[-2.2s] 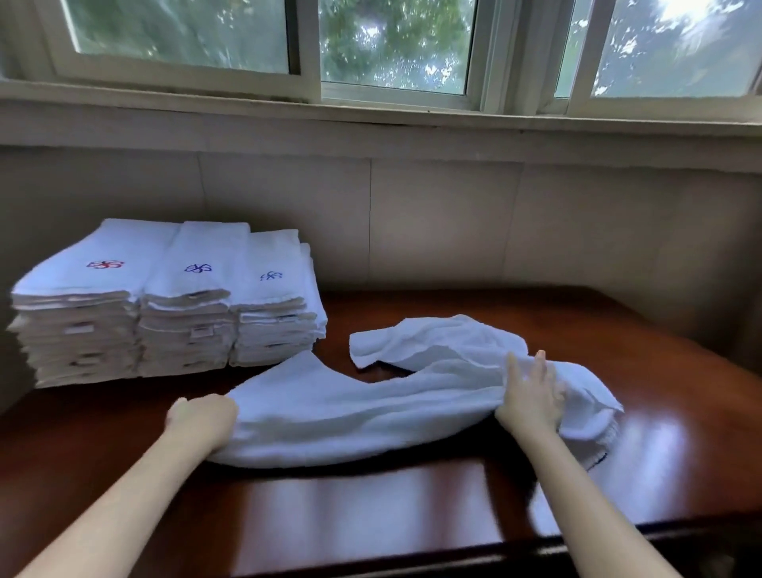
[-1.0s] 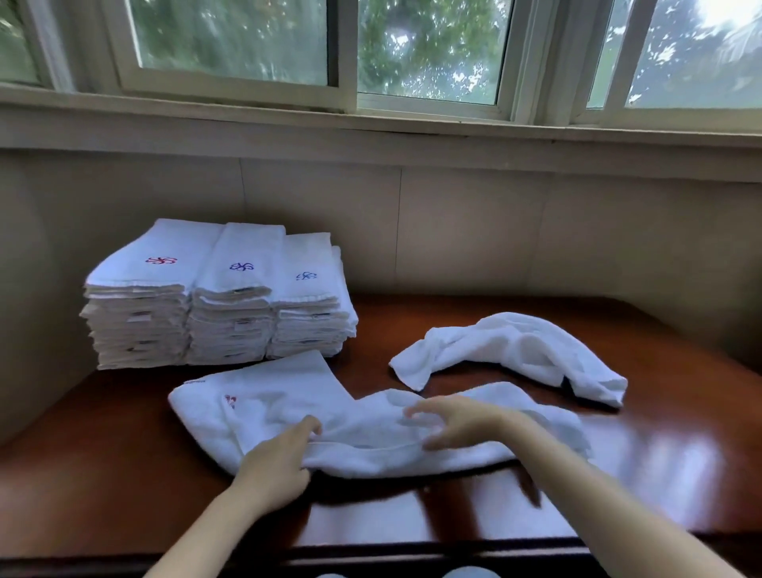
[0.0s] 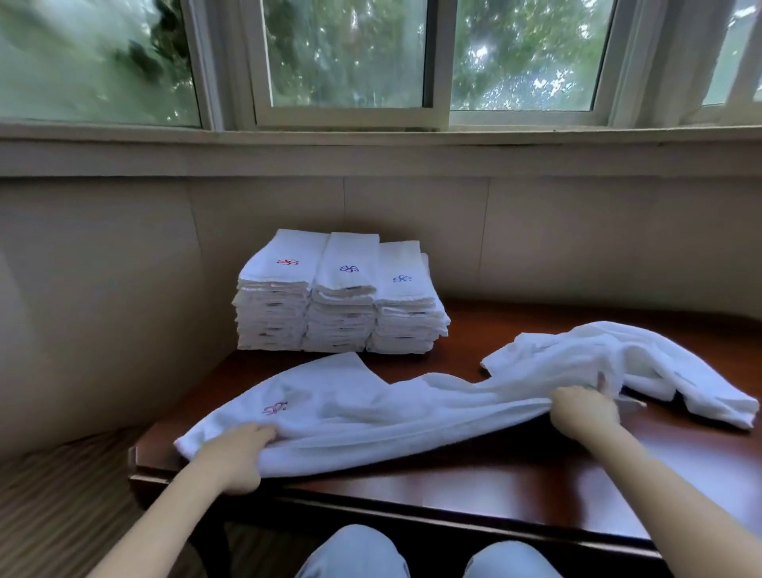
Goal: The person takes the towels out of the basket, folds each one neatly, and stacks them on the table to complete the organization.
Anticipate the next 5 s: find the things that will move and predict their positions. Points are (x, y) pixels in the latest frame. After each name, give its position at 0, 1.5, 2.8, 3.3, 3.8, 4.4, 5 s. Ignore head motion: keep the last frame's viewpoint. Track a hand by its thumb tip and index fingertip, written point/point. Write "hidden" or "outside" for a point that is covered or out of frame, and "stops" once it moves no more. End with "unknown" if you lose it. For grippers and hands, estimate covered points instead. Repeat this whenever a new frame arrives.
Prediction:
white towel with red flower emblem: (399, 417) (426, 425) (427, 456) (398, 444) (407, 444) (402, 434) (397, 432)
left hand: (250, 460)/(279, 434) (328, 372)/(318, 356) (348, 381)/(339, 394) (291, 367)/(290, 363) (314, 378)/(305, 361) (302, 354)/(299, 359) (300, 345)/(297, 346)
right hand: (565, 401)/(556, 403) (529, 386)/(530, 384) (514, 392)/(519, 409) (518, 378)/(513, 372) (516, 388)/(512, 371) (509, 364)/(500, 361) (510, 361)/(508, 354)

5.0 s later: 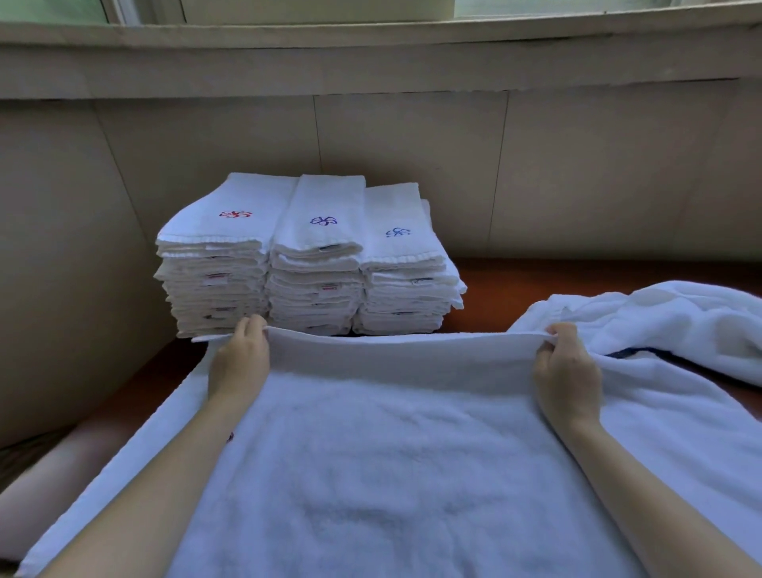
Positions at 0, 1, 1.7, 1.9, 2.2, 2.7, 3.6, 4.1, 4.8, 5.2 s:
white towel with red flower emblem: (399, 453) (406, 491) (445, 468) (454, 454) (473, 443) (487, 448) (488, 457) (426, 466) (429, 443) (425, 411)
left hand: (256, 333)/(255, 334) (219, 451)/(220, 402) (425, 399)/(432, 390) (606, 391)/(602, 396) (647, 429)/(636, 379) (703, 500)/(746, 498) (498, 403)/(491, 373) (279, 463)/(279, 412) (109, 440)/(125, 444) (210, 348)/(201, 361)
right hand: (558, 344)/(554, 334) (569, 452)/(555, 440) (621, 444)/(608, 407) (662, 446)/(641, 441) (703, 414)/(694, 436) (748, 364)/(736, 392) (596, 409)/(600, 379) (503, 449)/(495, 433) (491, 448)/(454, 393) (493, 355)/(500, 372)

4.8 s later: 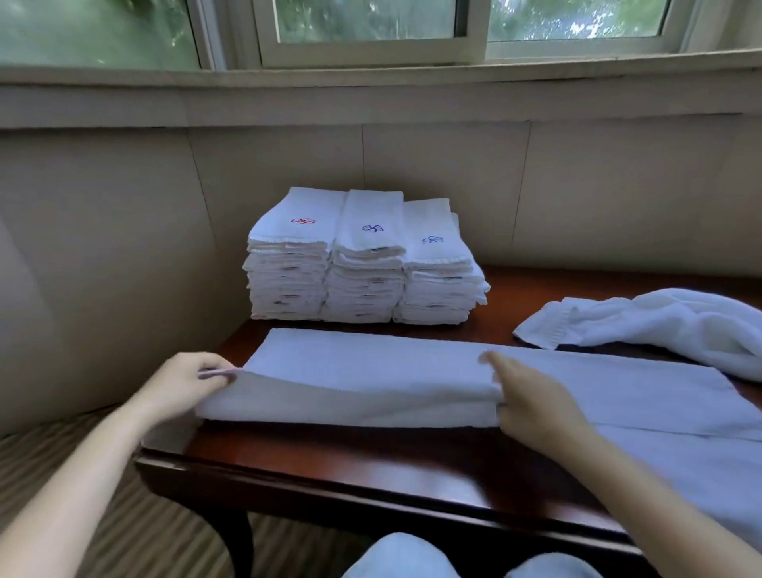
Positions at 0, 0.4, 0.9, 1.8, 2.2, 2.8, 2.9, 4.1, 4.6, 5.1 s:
white towel with red flower emblem: (458, 393) (453, 382) (451, 374) (501, 416) (510, 414) (514, 412) (519, 416) (608, 396) (622, 432) (634, 440)
left hand: (225, 378)/(238, 381) (281, 325)/(274, 334) (285, 322)/(276, 328) (449, 364)/(453, 356) (477, 355)/(477, 362) (446, 358)/(458, 352) (380, 355)/(381, 339) (478, 342)/(473, 326) (519, 395)/(469, 363) (518, 397)/(472, 361)
right hand: (505, 398)/(478, 359) (510, 341)/(515, 354) (488, 334)/(506, 345) outside outside (462, 392)/(472, 372) (447, 392)/(462, 372) (746, 386)/(722, 359) outside outside

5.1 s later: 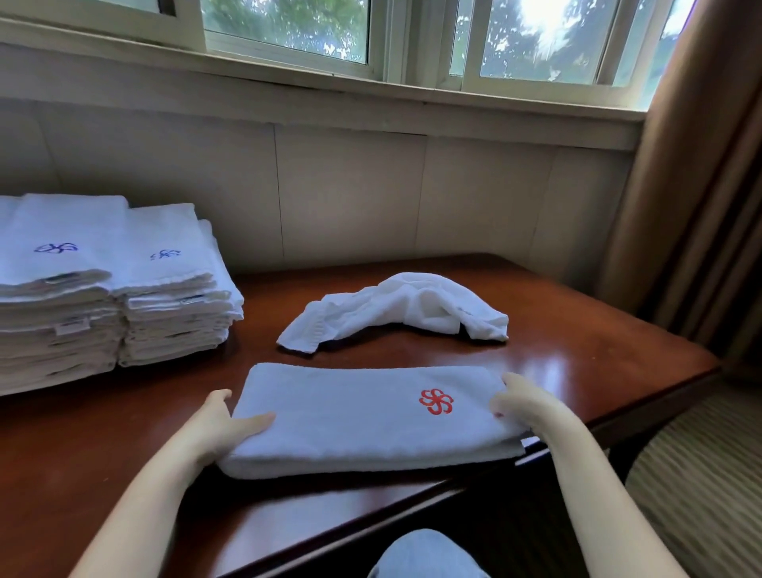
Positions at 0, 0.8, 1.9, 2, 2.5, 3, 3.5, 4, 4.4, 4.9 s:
white towel with red flower emblem: (375, 417) (368, 418) (277, 466) (274, 464) (220, 315) (174, 232) (174, 236) (165, 233) (171, 232) (171, 232)
white towel with blue flower emblem: (402, 304) (402, 304) (402, 304) (402, 304) (402, 304) (402, 304) (402, 304) (402, 304) (374, 245) (344, 314)
left hand: (273, 416)/(226, 390) (281, 442)/(249, 387) (235, 421)/(231, 381) (233, 425)/(224, 378) (160, 256)/(151, 205) (128, 244)/(127, 229) (126, 244)/(127, 240) (128, 253)/(130, 248) (308, 340)/(312, 313) (170, 420)/(175, 420)
right hand: (502, 407)/(493, 401) (368, 394)/(373, 370) (293, 421)/(284, 380) (290, 422)/(280, 382) (250, 275)/(236, 217) (197, 250)/(200, 245) (204, 249)/(204, 247) (182, 268)/(176, 254) (352, 342)/(355, 335) (337, 426)/(347, 417)

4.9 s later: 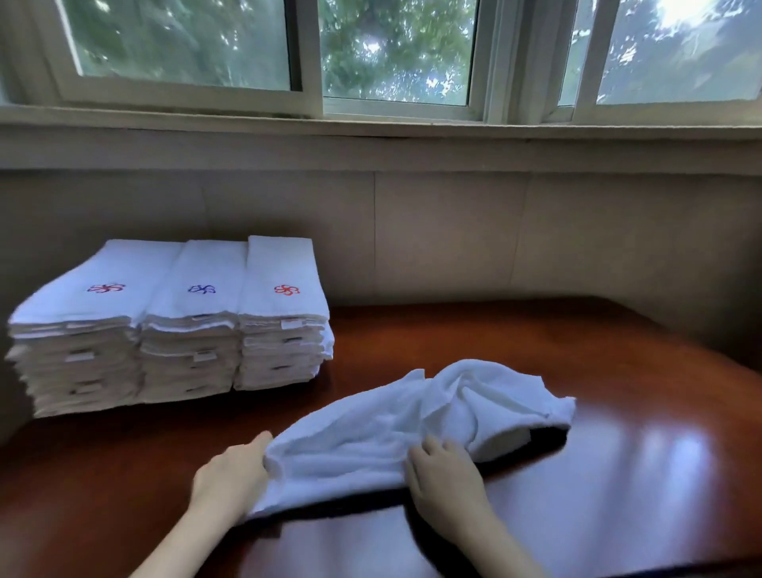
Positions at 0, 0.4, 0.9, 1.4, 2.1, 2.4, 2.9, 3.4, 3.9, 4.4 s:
white towel with blue flower emblem: (411, 429) (376, 480) (296, 505) (245, 514) (239, 276) (295, 509) (283, 541) (301, 546) (295, 511) (293, 455)
left hand: (260, 456)/(265, 456) (225, 469)/(244, 453) (284, 512)/(272, 475) (238, 575)/(226, 573) outside (27, 527)/(68, 519) (138, 557)/(138, 522) (183, 497)/(176, 477) (139, 427)/(154, 412) (128, 407)/(136, 393)
right hand: (407, 493)/(418, 486) (375, 499)/(375, 517) (427, 493)/(429, 431) (357, 471)/(336, 441) (469, 164)/(457, 152) (489, 480)/(489, 487) (415, 487)/(434, 475) (400, 480)/(410, 454) (421, 413)/(408, 384) (425, 369)/(424, 366)

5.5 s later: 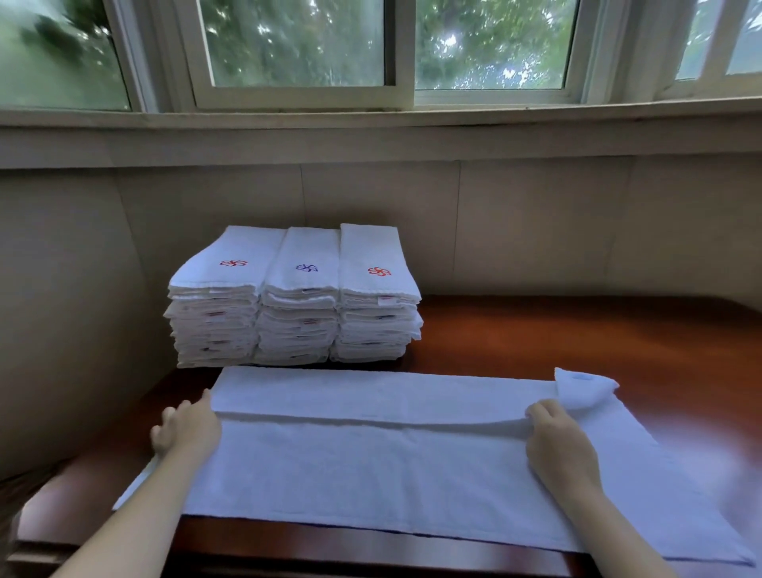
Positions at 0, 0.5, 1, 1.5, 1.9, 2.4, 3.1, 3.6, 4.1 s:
white towel with blue flower emblem: (411, 450) (405, 454) (407, 453) (419, 452) (423, 456) (421, 439) (411, 430) (418, 432) (398, 425)
left hand: (202, 413)/(203, 383) (408, 412)/(420, 383) (422, 416)/(432, 383) (430, 426)/(422, 394) (345, 420)/(347, 395) (357, 480)/(365, 437) (206, 386)/(208, 394) (253, 383)/(249, 391) (215, 386)/(202, 400)
right hand: (552, 436)/(535, 424) (569, 439)/(567, 430) (635, 441)/(627, 441) (438, 437)/(431, 424) (371, 530)/(358, 453) (401, 436)/(383, 403) (436, 405)/(411, 375) (426, 394)/(439, 405) (415, 382)/(420, 390)

